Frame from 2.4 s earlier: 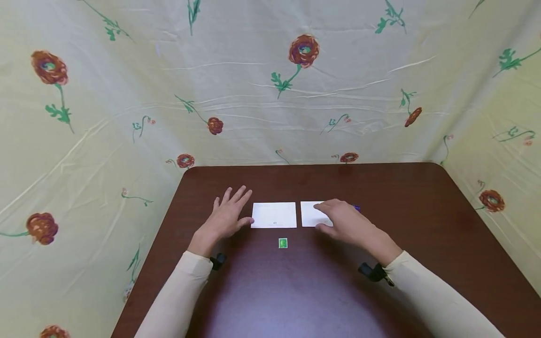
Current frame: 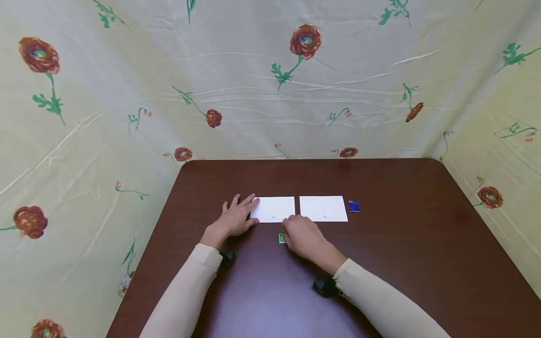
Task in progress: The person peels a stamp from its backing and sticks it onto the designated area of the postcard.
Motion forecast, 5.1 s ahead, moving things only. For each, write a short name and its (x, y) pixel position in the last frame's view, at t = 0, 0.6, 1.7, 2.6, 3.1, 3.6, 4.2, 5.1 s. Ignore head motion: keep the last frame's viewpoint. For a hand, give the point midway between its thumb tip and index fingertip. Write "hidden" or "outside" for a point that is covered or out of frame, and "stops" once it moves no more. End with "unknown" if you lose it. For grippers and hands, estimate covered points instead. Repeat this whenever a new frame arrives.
green stamp: (282, 238) (283, 235) (274, 225) (274, 218) stops
right hand: (280, 233) (281, 232) (272, 221) (270, 215) (269, 217) unknown

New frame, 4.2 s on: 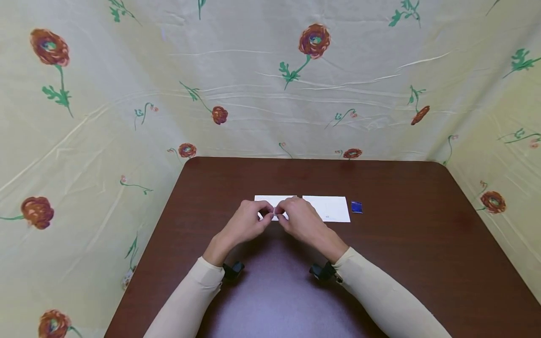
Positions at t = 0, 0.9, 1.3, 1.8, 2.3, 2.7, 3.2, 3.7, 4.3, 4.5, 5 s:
white stamp backing paper: hidden hidden hidden (282, 213) (282, 228) (279, 237) stops
right hand: (269, 213) (270, 215) (272, 215) (279, 214) (279, 226) (276, 235) (274, 237) (272, 220) stops

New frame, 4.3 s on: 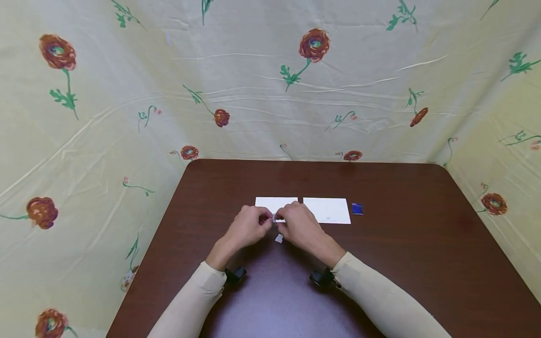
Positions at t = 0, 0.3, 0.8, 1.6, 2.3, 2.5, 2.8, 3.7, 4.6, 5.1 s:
green stamp: (274, 218) (275, 219) (275, 217) (281, 208) (287, 193) (288, 191) (291, 193) (293, 202) stops
left hand: (264, 220) (265, 220) (264, 217) (268, 207) (276, 191) (277, 190) (279, 192) (280, 201) stops
right hand: (271, 220) (271, 220) (271, 217) (277, 208) (283, 192) (285, 191) (288, 192) (289, 201) stops

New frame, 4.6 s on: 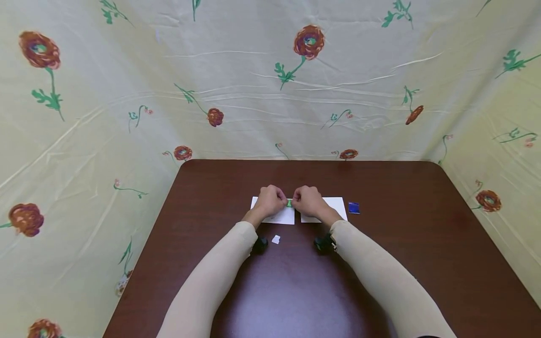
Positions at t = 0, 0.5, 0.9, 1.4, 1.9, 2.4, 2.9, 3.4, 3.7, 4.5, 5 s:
left hand: (277, 202) (277, 202) (278, 200) (278, 203) (278, 201) (278, 202) (276, 200) (271, 188) (276, 183) (293, 194) (298, 205)
right hand: (286, 202) (286, 203) (285, 202) (284, 203) (283, 203) (282, 203) (283, 201) (292, 193) (301, 187) (325, 184) (337, 191)

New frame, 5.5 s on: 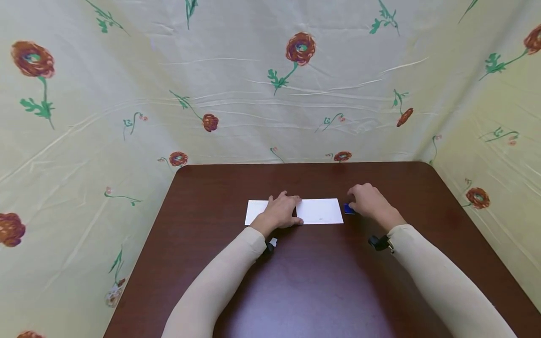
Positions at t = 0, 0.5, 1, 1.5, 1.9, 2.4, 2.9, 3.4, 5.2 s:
blue stamp: (349, 208) (348, 208) (348, 207) (348, 207) (339, 206) (326, 215) (322, 223) (317, 219) (313, 219)
right hand: (340, 200) (340, 208) (341, 207) (341, 207) (333, 206) (322, 213) (317, 222) (312, 219) (306, 218)

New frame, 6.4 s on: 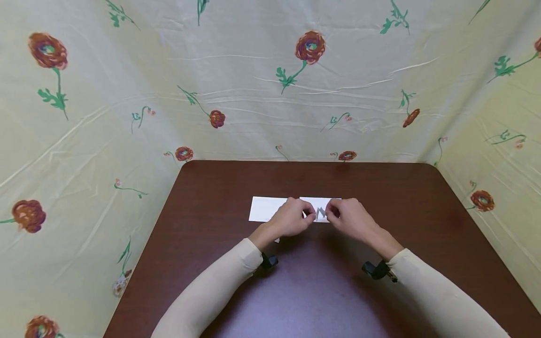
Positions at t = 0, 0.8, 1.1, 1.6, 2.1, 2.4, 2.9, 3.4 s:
white stamp backing paper: (323, 212) (325, 227) (324, 240) stops
right hand: (319, 213) (322, 226) (321, 236) (318, 235) (314, 223) (310, 219) (310, 219) (315, 214)

